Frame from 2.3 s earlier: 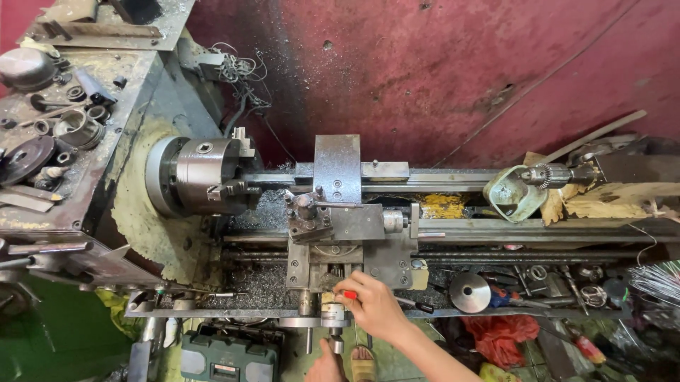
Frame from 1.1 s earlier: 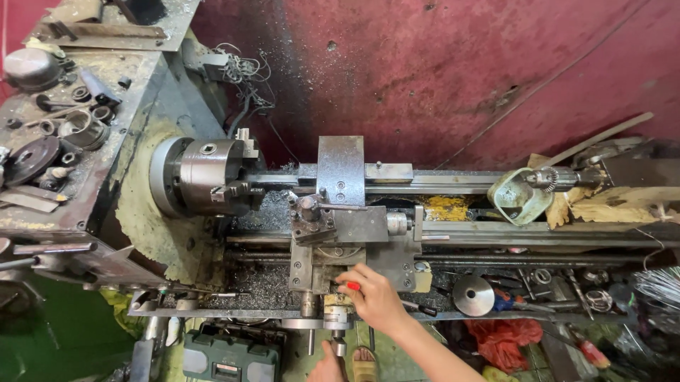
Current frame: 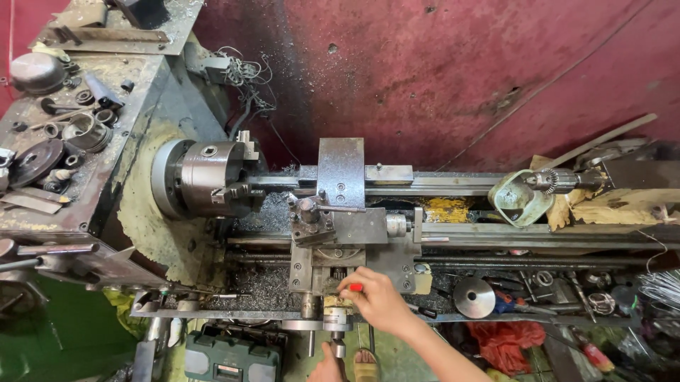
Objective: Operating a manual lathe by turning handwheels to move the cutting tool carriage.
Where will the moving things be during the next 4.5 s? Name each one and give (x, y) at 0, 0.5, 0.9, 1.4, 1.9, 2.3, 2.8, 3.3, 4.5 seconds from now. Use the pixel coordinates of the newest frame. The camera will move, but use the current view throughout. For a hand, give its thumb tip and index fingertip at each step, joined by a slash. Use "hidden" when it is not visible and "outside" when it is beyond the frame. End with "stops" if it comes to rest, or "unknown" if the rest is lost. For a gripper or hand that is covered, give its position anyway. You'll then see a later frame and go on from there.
left hand: (336, 365)/(327, 349) (357, 355)/(324, 344) (337, 368)/(324, 345) (344, 368)/(324, 342) (355, 355)/(325, 344) (344, 362)/(325, 344) (336, 365)/(325, 344) (337, 361)/(324, 342) outside/(314, 350)

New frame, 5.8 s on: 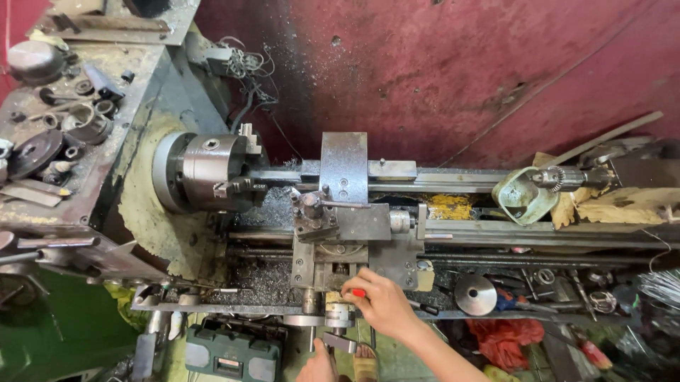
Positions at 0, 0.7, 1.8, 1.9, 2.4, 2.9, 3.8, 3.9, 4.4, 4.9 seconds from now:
red-handled brush: (355, 293) (350, 293) (356, 295) (362, 288) (358, 289) (368, 269) (361, 270) (358, 279) (386, 270) (366, 270)
left hand: (337, 379)/(318, 348) (339, 375)/(315, 342) (332, 370)/(316, 345) (330, 366)/(318, 349) (328, 358)/(316, 344) stops
right hand: (344, 294)/(345, 294) (340, 294)/(342, 295) (345, 297)/(345, 298) (350, 291)/(347, 291) (348, 291)/(347, 289) (360, 269)/(360, 267) (351, 268)/(352, 272) (349, 275)/(349, 280) (380, 268)/(380, 267) (359, 273)/(358, 271)

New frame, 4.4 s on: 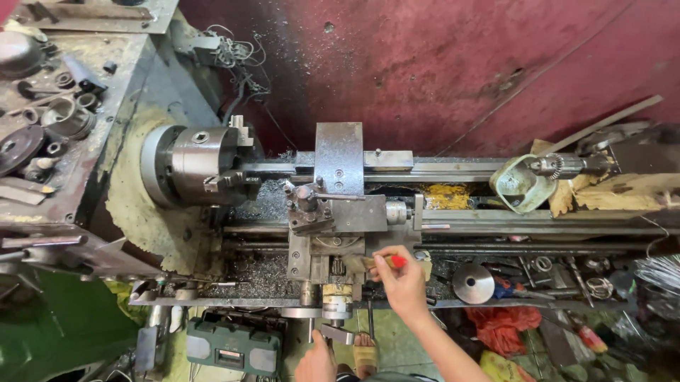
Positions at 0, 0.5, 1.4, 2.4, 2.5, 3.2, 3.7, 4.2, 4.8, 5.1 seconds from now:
red-handled brush: (382, 262) (362, 262) (359, 266) (361, 272) (362, 267) (357, 264) (360, 263) (370, 264) (372, 272) (378, 290)
right hand: (376, 260)/(376, 258) (354, 265)/(354, 263) (352, 269)/(352, 269) (355, 274)/(358, 275) (356, 269)/(359, 272) (349, 268)/(352, 267) (355, 267)/(354, 266) (363, 270)/(361, 264) (365, 276)/(361, 271) (372, 296)/(368, 289)

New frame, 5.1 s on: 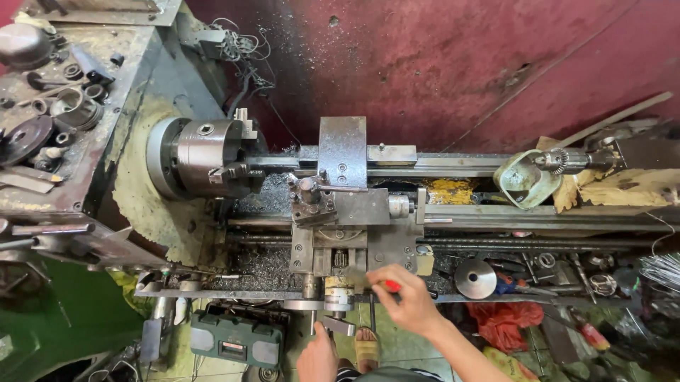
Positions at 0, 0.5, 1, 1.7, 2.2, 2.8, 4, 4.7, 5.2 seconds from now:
red-handled brush: (379, 282) (395, 270) (394, 267) (385, 267) (367, 284) (369, 279) (354, 267) (355, 261) (362, 271)
right hand: (373, 288)/(369, 281) (393, 271)/(393, 271) (389, 268)/(389, 266) (379, 270)/(377, 265) (365, 287)/(364, 286) (365, 279)/(366, 279) (349, 271)/(348, 271) (348, 263)/(346, 262) (358, 273)/(357, 274)

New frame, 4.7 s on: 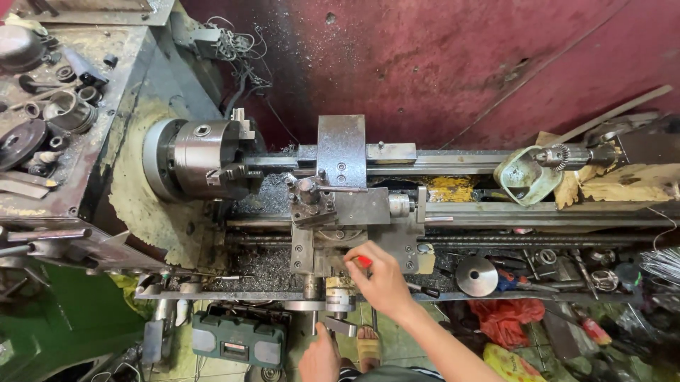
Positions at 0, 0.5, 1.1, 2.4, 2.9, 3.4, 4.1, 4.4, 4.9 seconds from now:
right hand: (348, 263)/(346, 262) (359, 274)/(358, 275) (348, 269)/(349, 270) (353, 265)/(353, 268) (347, 272)/(347, 275) (347, 269)/(346, 269) (345, 274)/(340, 270) (351, 261)/(350, 261) (350, 258)/(349, 258)

